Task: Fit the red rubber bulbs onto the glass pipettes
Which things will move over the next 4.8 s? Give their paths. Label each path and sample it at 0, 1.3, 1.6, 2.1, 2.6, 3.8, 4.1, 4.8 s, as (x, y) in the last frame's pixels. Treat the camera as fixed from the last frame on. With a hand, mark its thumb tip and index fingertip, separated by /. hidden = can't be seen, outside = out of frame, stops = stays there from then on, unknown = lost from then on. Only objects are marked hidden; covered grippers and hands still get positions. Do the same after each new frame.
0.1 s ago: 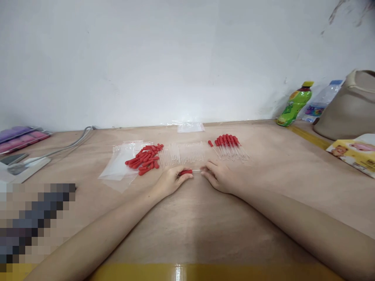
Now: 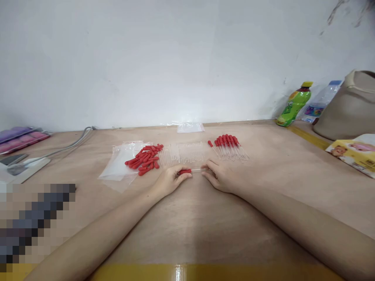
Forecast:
red rubber bulb: (185, 171) (186, 174) (186, 171) (214, 137) (213, 143) stops
glass pipette: (200, 170) (201, 174) (201, 173) (219, 146) hidden hidden hidden hidden
red rubber bulb: hidden hidden hidden hidden hidden hidden (156, 158) (180, 162)
left hand: (192, 175)/(192, 172) (192, 177)/(192, 176) (191, 175)/(190, 169) (190, 174)/(189, 170) (190, 174)/(189, 172) (155, 157)/(152, 159) (157, 158)/(155, 160) (180, 162)/(181, 156)
right hand: (205, 172)/(202, 172) (201, 175)/(202, 181) (202, 172)/(205, 179) (214, 142)/(219, 148) (212, 145)/(219, 148) (217, 165)/(212, 162) (215, 167)/(211, 165) (215, 165)/(209, 163)

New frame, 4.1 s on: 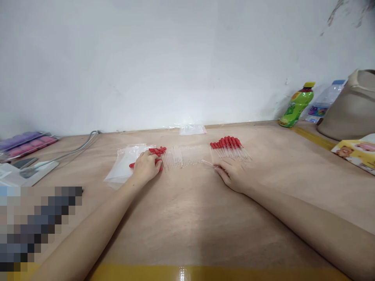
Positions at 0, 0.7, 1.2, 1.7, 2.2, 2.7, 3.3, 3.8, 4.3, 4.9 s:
red rubber bulb: (159, 160) (183, 164) (188, 167) (189, 168) (192, 173) (192, 177) (192, 174) (193, 176) (206, 142) hidden
glass pipette: (212, 164) (210, 164) (203, 168) (204, 168) (206, 174) (207, 176) (207, 174) (207, 175) (216, 149) hidden
left hand: (160, 160)/(159, 162) (183, 164)/(184, 159) (192, 170)/(189, 166) (194, 172)/(194, 168) (195, 176)/(196, 175) (197, 179)/(198, 178) (197, 178)/(197, 175) (198, 179)/(199, 176) (193, 174)/(192, 164) (194, 175)/(193, 174)
right hand: (217, 168)/(213, 167) (218, 167)/(211, 165) (210, 171)/(206, 170) (210, 171)/(206, 170) (211, 174)/(206, 176) (211, 176)/(207, 178) (210, 174)/(210, 177) (209, 174)/(212, 180) (217, 151)/(221, 157) (219, 147)/(223, 150)

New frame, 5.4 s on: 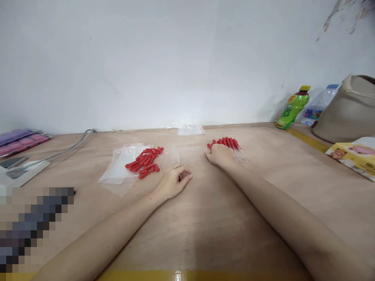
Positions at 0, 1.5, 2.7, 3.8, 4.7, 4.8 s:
red rubber bulb: hidden (174, 164) (190, 175) (191, 180) stops
glass pipette: hidden (215, 161) (204, 177) (205, 179) stops
left hand: (191, 176)/(191, 175) (173, 169)/(171, 169) (194, 177)/(195, 177) (196, 184)/(197, 182) stops
right hand: (208, 151)/(212, 154) (219, 165)/(216, 163) (207, 180)/(203, 181) (209, 179)/(207, 182) (205, 180)/(209, 186) (205, 181)/(207, 185)

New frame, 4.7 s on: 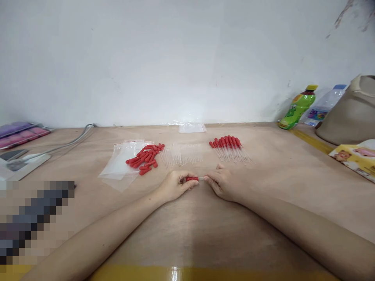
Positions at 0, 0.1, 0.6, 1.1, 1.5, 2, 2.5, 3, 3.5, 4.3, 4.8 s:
red rubber bulb: (192, 179) (192, 178) (226, 137) hidden hidden hidden hidden hidden hidden hidden hidden
glass pipette: (206, 179) (206, 178) (232, 148) hidden hidden hidden hidden hidden hidden hidden hidden
red rubber bulb: hidden hidden hidden hidden hidden hidden hidden hidden hidden (190, 175) (187, 168)
glass pipette: hidden hidden hidden hidden hidden hidden (203, 159) (206, 164) (205, 164) (204, 166) (202, 169)
left hand: (197, 182)/(198, 180) (197, 181)/(198, 177) (193, 176)/(195, 169) (194, 178)/(197, 168) (194, 178)/(197, 169) (194, 178)/(198, 169) (195, 178)/(198, 170) (165, 164)/(165, 164) (152, 164)/(155, 163) (191, 176)/(193, 176) (189, 170)/(191, 168)
right hand: (206, 178)/(209, 184) (205, 179)/(208, 183) (229, 149)/(229, 153) (220, 146)/(223, 152) (214, 146)/(219, 154) (201, 151)/(204, 153) (208, 161)/(207, 161) (212, 167)/(208, 167) (212, 167)/(208, 166) (211, 169)/(207, 169) (209, 172)/(206, 171)

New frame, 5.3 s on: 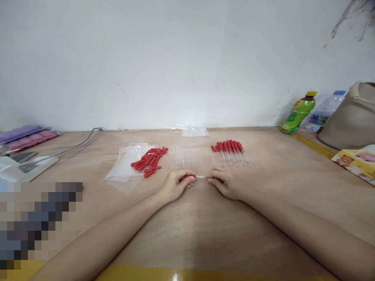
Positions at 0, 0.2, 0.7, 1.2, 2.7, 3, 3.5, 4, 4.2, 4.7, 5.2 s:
red rubber bulb: (191, 176) (192, 180) (190, 177) (192, 179) hidden (225, 142) hidden hidden hidden hidden hidden
glass pipette: (206, 177) (207, 180) (206, 176) (207, 178) hidden (230, 151) hidden hidden hidden hidden hidden
glass pipette: hidden hidden hidden hidden hidden hidden hidden (212, 153) (218, 158) (219, 162) (207, 172)
left hand: (195, 178)/(196, 179) (196, 182)/(198, 182) (196, 180)/(197, 179) (197, 181)/(198, 181) (197, 180)/(196, 173) (197, 181)/(197, 176) (199, 181)/(198, 177) (174, 165)/(173, 168) (160, 166)/(161, 169) (162, 162)/(163, 163) (191, 171)/(192, 169)

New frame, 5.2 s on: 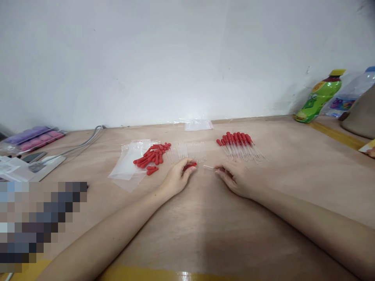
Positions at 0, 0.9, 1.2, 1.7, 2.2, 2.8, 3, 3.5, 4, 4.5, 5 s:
red rubber bulb: (192, 164) (197, 174) (193, 169) (195, 173) (195, 174) (229, 127) (239, 136) hidden hidden hidden hidden
glass pipette: (213, 168) (211, 174) (210, 169) (211, 173) (210, 174) (236, 139) (245, 145) hidden hidden hidden hidden
red rubber bulb: hidden hidden hidden hidden hidden hidden hidden hidden hidden (172, 158) (198, 166)
glass pipette: hidden hidden hidden hidden hidden hidden hidden hidden hidden (206, 146) (216, 166)
left hand: (195, 168)/(197, 165) (200, 176)/(202, 176) (199, 172)/(200, 169) (200, 176)/(201, 174) (201, 177)/(202, 175) (198, 174)/(198, 167) (198, 173)/(198, 171) (180, 170)/(182, 170) unknown
right hand: (219, 171)/(216, 170) (213, 173)/(211, 177) (215, 171)/(213, 171) (217, 173)/(214, 176) (212, 174)/(211, 178) (234, 140)/(237, 147) (239, 142)/(242, 148) (215, 146)/(217, 150) (204, 149)/(207, 144) (206, 144)/(207, 144) (220, 169)/(214, 166)

